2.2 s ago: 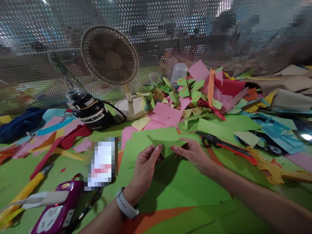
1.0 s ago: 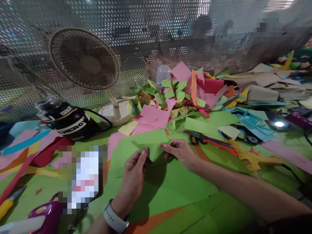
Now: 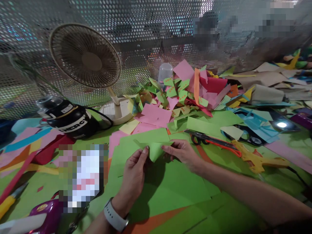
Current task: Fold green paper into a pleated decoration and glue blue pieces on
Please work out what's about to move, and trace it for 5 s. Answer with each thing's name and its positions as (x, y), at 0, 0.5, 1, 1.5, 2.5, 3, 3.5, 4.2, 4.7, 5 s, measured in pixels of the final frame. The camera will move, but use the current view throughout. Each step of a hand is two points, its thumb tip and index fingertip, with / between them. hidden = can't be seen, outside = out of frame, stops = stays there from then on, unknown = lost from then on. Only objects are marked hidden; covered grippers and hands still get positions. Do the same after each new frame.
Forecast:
left hand: (151, 149)/(149, 154) (153, 150)/(150, 154) (151, 148)/(147, 151) (162, 155)/(153, 153) (164, 159)/(156, 153) (161, 159)/(155, 150) (160, 157)/(149, 144) (152, 152)/(148, 148) (155, 153)/(149, 157) (156, 160)/(150, 161)
right hand: (162, 148)/(164, 153) (161, 147)/(165, 154) (165, 141)/(166, 154) (164, 142)/(170, 155) (159, 153)/(164, 154) (163, 143)/(167, 154) (161, 147)/(168, 152) unknown

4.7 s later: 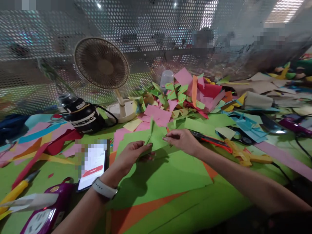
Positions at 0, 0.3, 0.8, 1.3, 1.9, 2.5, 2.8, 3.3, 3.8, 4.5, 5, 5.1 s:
folded green paper piece: (157, 138) (158, 146) (158, 147) (158, 147) (158, 148) (158, 148) (157, 146) (153, 144) (155, 145) (151, 142) (138, 134) (138, 134)
black-handled scissors: (193, 136) (193, 136) (193, 136) (193, 136) (193, 132) (193, 131) (198, 136) (176, 131) (162, 133) (163, 132) (154, 156) (154, 156)
red and black utility knife: (213, 141) (213, 141) (199, 135) (198, 119) (199, 123) stops
left hand: (155, 145)/(150, 149) (155, 152)/(150, 154) (155, 154)/(150, 155) (156, 155)/(150, 156) (155, 156)/(150, 157) (156, 157)/(151, 156) (153, 155)/(149, 155) (151, 152)/(146, 154) (148, 153)/(145, 149) (147, 148)/(144, 158) (135, 141)/(132, 148) (136, 142)/(133, 148)
right hand: (163, 137)/(167, 141) (224, 92)/(222, 96) (204, 140)/(198, 135) (197, 122)/(193, 119) (193, 137)/(198, 140) (194, 138)/(196, 132) (205, 145)/(201, 136) (182, 145)/(179, 133) (156, 144)/(165, 129) (159, 142)/(165, 136) (154, 171)/(159, 169) (153, 172)/(160, 171)

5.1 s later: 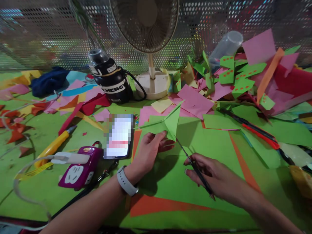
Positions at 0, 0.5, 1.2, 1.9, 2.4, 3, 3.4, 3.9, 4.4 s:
folded green paper piece: (171, 123) (174, 125) (176, 127) (177, 127) (176, 128) (176, 127) (177, 127) (178, 129) (180, 129)
left hand: (167, 131)/(161, 136) (170, 134)/(165, 140) (171, 135)/(166, 142) (172, 136)/(167, 143) (171, 136)/(165, 143) (171, 135)/(164, 142) (172, 135)/(166, 143) (173, 137)/(166, 144) (175, 138)/(168, 145)
right hand: (183, 175)/(188, 174) (181, 171)/(187, 176) (180, 173)/(185, 175) (180, 172)/(184, 174) stops

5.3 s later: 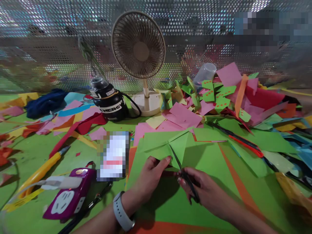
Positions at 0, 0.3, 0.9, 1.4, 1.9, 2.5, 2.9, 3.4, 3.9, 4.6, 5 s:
folded green paper piece: (176, 148) (176, 148) (176, 148) (176, 149) (168, 145) (185, 161) (184, 177) (183, 172) (183, 169) stops
black-handled scissors: (182, 172) (183, 171) (182, 171) (182, 170) (205, 165) (216, 150) stops
left hand: (170, 156)/(162, 165) (172, 157)/(163, 166) (172, 157)/(161, 166) (173, 158)/(163, 167) (166, 152)/(159, 157) (179, 167)/(170, 170) (188, 183)/(180, 192) (175, 170)/(176, 166) (171, 166)/(175, 166) (171, 165)/(174, 167) (172, 169)/(177, 165)
right hand: (174, 184)/(180, 185) (175, 181)/(181, 185) (175, 184)/(180, 186) (175, 182)/(180, 184) (197, 177)/(197, 164) (217, 156)/(219, 152) (206, 178)/(191, 170) (198, 177)/(192, 178) (191, 168)/(192, 171) (189, 169)/(187, 167) (189, 167)/(187, 161)

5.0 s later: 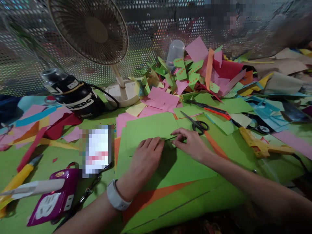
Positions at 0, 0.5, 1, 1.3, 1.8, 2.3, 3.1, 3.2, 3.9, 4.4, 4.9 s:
left hand: (158, 147)/(163, 143) (159, 159)/(168, 150) (172, 159)/(172, 149) (174, 160)/(172, 151) (174, 163)/(172, 148) (178, 164)/(172, 149) (180, 169)/(171, 151) (179, 168)/(170, 150) (179, 168)/(169, 154) (180, 167)/(170, 151) (179, 167)/(173, 149)
right hand: (173, 141)/(171, 137) (173, 141)/(171, 138) (174, 142)/(171, 139) (174, 142)/(170, 139) (173, 143)/(170, 139) (173, 143)/(169, 138) (173, 142)/(171, 139) (174, 142)/(172, 138) (174, 142)/(171, 139) (176, 142)/(175, 135) (175, 148)/(179, 148)

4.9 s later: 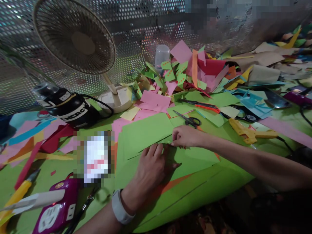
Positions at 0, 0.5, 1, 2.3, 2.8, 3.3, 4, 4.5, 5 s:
folded green paper piece: (166, 143) (167, 142) (169, 143) (162, 149) (161, 149) (164, 146) stops
left hand: (177, 163)/(169, 147) (175, 164)/(169, 148) (172, 145)/(162, 160) (165, 165)/(160, 142) (165, 166)/(160, 142) (163, 163)/(164, 144) (154, 156)/(160, 152) (161, 157)/(159, 154) (159, 153)/(160, 152)
right hand: (171, 146)/(175, 144) (171, 148)/(180, 144) (172, 145)/(178, 145) (166, 157)/(173, 155) (162, 147)/(167, 151) (166, 143)/(166, 145) (170, 147)/(174, 145) (170, 151)/(175, 150) (165, 150)/(175, 149)

